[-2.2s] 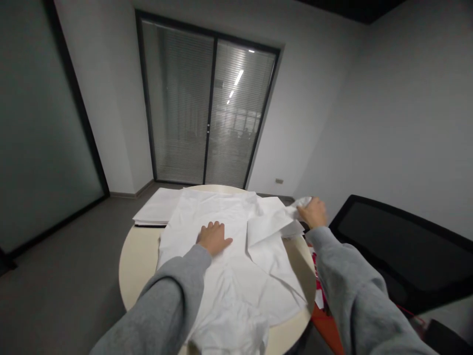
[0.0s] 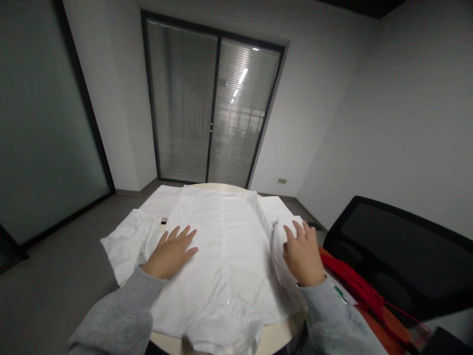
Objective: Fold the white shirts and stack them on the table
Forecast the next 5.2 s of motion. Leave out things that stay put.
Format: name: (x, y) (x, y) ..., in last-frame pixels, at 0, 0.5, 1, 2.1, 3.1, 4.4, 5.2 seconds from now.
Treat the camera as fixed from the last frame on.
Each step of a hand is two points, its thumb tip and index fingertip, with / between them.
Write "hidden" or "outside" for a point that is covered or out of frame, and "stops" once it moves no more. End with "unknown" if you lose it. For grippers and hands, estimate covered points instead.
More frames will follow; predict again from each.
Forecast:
left hand: (189, 249)/(191, 233) (175, 258)/(175, 240) (174, 258)/(173, 241) (90, 266)/(91, 264) (155, 241)/(152, 245) (187, 233)/(177, 215) (128, 296)/(139, 269)
right hand: (287, 245)/(283, 229) (289, 267)/(279, 252) (285, 269)/(278, 251) (285, 267)/(278, 251) (285, 267)/(279, 252) (273, 261)/(267, 244) (245, 201)/(242, 202)

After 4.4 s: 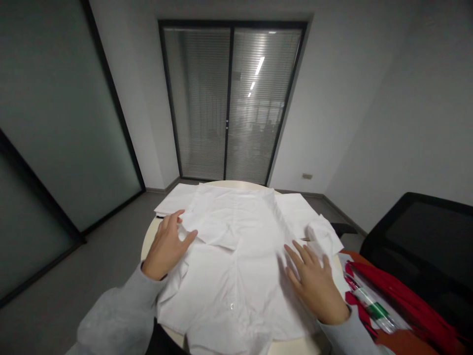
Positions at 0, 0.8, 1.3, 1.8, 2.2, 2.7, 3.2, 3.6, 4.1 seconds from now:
left hand: (196, 230)/(187, 212) (144, 286)/(155, 262) (149, 284)/(156, 265) (148, 289)/(156, 269) (165, 282)/(175, 256) (185, 220)/(181, 222) (183, 222)/(177, 225) (175, 246)/(173, 234) (181, 229)/(175, 223)
right hand: (291, 267)/(284, 247) (259, 199)/(257, 200) (250, 226)/(239, 219) (242, 234)/(240, 238) (265, 235)/(251, 221) (278, 222)/(271, 219) (272, 227)/(270, 229) (277, 228)/(270, 223) (276, 227)/(273, 225)

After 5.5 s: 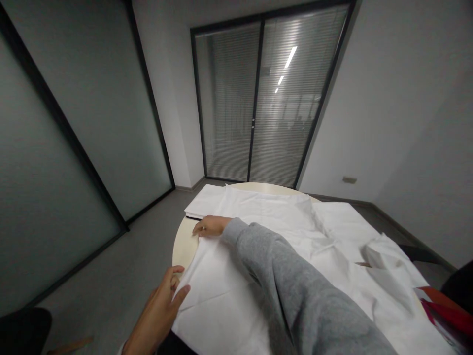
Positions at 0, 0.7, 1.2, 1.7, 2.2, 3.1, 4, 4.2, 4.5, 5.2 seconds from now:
left hand: (189, 283)/(184, 273) (186, 282)/(184, 276) (207, 279)/(211, 248) (209, 222)/(201, 230) (206, 223)/(203, 227) (208, 226)/(204, 229) (208, 240)/(203, 230) (204, 237)/(201, 225) (203, 243)/(197, 231) (208, 261)/(211, 239)
right hand: (200, 234)/(195, 234) (195, 235)/(199, 231) (222, 251)/(219, 232) (254, 264)/(251, 243) (258, 263)/(256, 242) (327, 245)/(331, 246) (279, 253)/(278, 237) (273, 258)/(271, 241) stops

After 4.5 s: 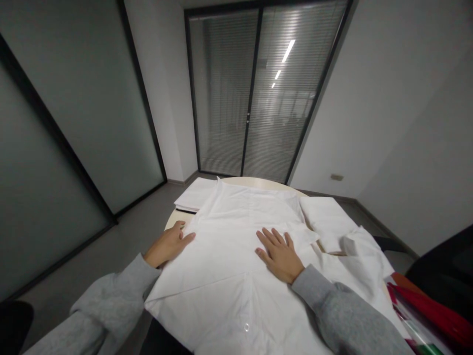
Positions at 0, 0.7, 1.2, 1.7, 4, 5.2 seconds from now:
white long-sleeved shirt: (246, 260) (249, 260) (249, 260) (249, 260) (249, 262) (255, 266)
left hand: (193, 234)/(187, 223) (197, 251)/(201, 231) (204, 242)/(205, 226) (212, 214)/(214, 202) unknown
right hand: (259, 250)/(258, 233) (259, 250)/(259, 233) (262, 250)/(263, 233) (266, 251)/(267, 234) outside (381, 319)/(371, 277)

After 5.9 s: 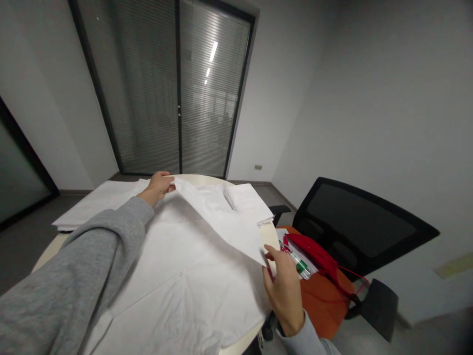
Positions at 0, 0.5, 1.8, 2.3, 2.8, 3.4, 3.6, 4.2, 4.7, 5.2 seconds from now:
right hand: (268, 267)/(263, 249) (255, 287)/(242, 269) (260, 304)/(246, 297) (258, 295)/(248, 276) (250, 302)/(240, 292) (240, 289)/(240, 262) (239, 305)/(240, 268) (247, 319)/(243, 282) (242, 277)/(242, 252) (229, 264)/(234, 241)

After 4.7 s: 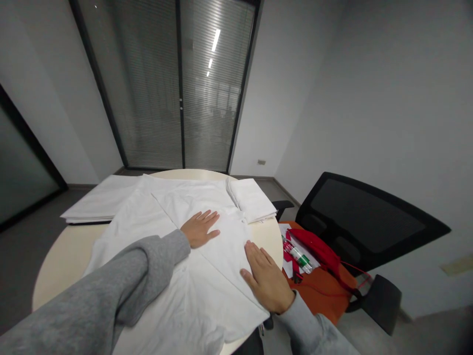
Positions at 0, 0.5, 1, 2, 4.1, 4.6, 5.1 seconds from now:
white long-sleeved shirt: (183, 254) (183, 254) (188, 256) (170, 262) (183, 250) (176, 256) (166, 256)
left hand: (218, 232)/(220, 217) (212, 225)/(215, 211) (168, 194)/(160, 187) outside/(162, 305) (224, 180)/(226, 180) (215, 161)/(212, 166) (200, 190)/(194, 175)
right hand: (244, 271)/(244, 246) (231, 258)/(235, 236) (222, 257)/(223, 236) (201, 293)/(195, 263) unknown

